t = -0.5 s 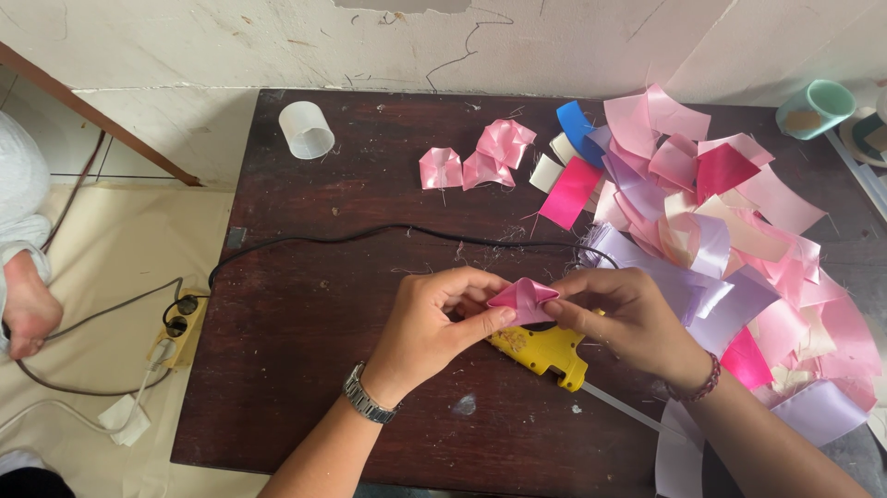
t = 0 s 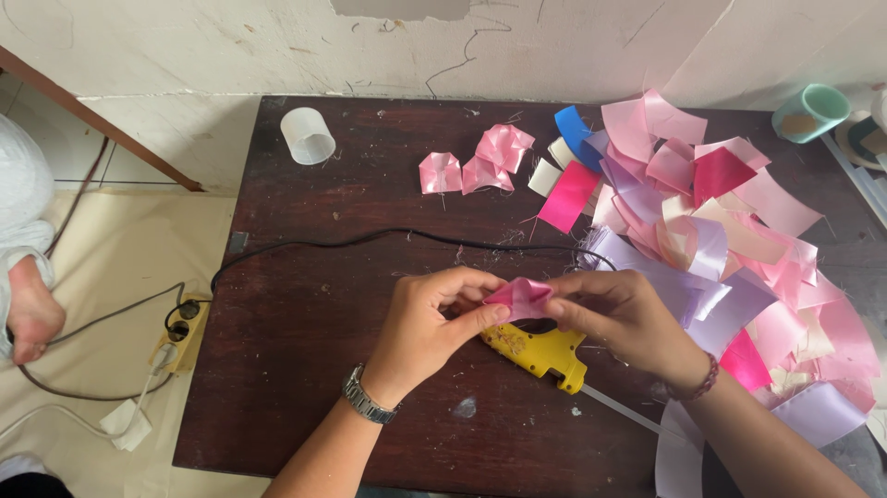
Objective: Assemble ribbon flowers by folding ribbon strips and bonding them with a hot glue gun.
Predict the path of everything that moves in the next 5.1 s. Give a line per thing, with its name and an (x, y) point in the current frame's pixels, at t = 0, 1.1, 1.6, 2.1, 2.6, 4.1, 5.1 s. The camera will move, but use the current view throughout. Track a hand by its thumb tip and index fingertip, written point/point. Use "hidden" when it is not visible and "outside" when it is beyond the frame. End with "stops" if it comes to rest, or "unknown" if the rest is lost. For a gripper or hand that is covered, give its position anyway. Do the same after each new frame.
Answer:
folded pink ribbon petal: (521, 299) (509, 178) stops
light pink ribbon strip: (628, 129) (628, 129) (628, 129) (628, 129) (628, 129) (561, 135) (509, 279)
left hand: (507, 305)/(505, 281) (443, 192)/(449, 173) (393, 155)/(387, 150) (433, 170)/(433, 166) (447, 181)/(456, 185) (499, 232)/(506, 185) (516, 285)/(531, 234)
right hand: (547, 310)/(536, 295) (722, 196)/(714, 181) (744, 185)/(736, 188) (680, 222)/(682, 230) (658, 270)/(659, 254) (592, 176)/(595, 153) (536, 311)/(530, 307)

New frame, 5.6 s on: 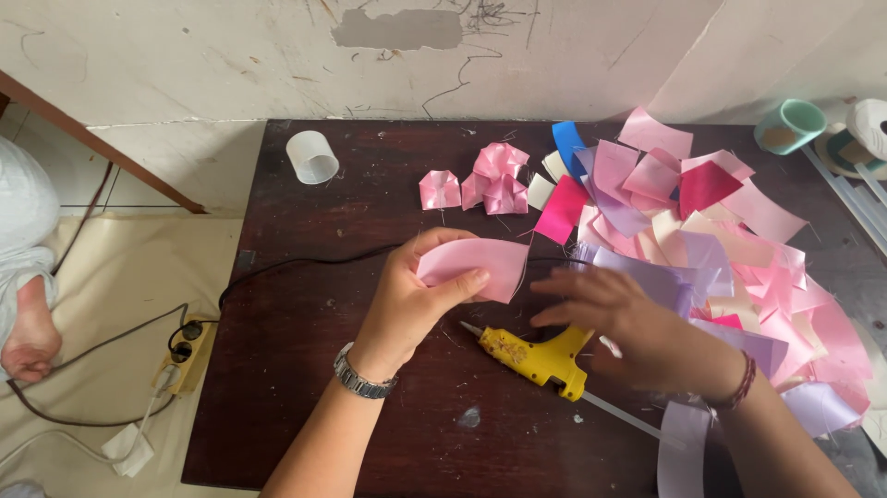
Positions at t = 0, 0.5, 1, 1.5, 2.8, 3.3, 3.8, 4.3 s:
light pink ribbon strip: (475, 266) (451, 256) (515, 307) (516, 312) (534, 297) (529, 293) (521, 296) (513, 312)
yellow hot glue gun: (541, 361) (523, 358) stops
left hand: (487, 276)/(478, 249) (458, 249)/(467, 247) (523, 299)/(526, 295) (525, 309)/(535, 303) (547, 330)/(537, 260) (547, 327)/(533, 259) (539, 327)/(530, 255) (522, 354)/(535, 277)
right hand: (589, 354)/(531, 324) (560, 363)/(517, 331) (545, 334)/(536, 324) (543, 334)/(547, 324) (553, 317)/(577, 279) (552, 323)/(574, 279) (548, 330)/(554, 295) (566, 352)/(534, 356)

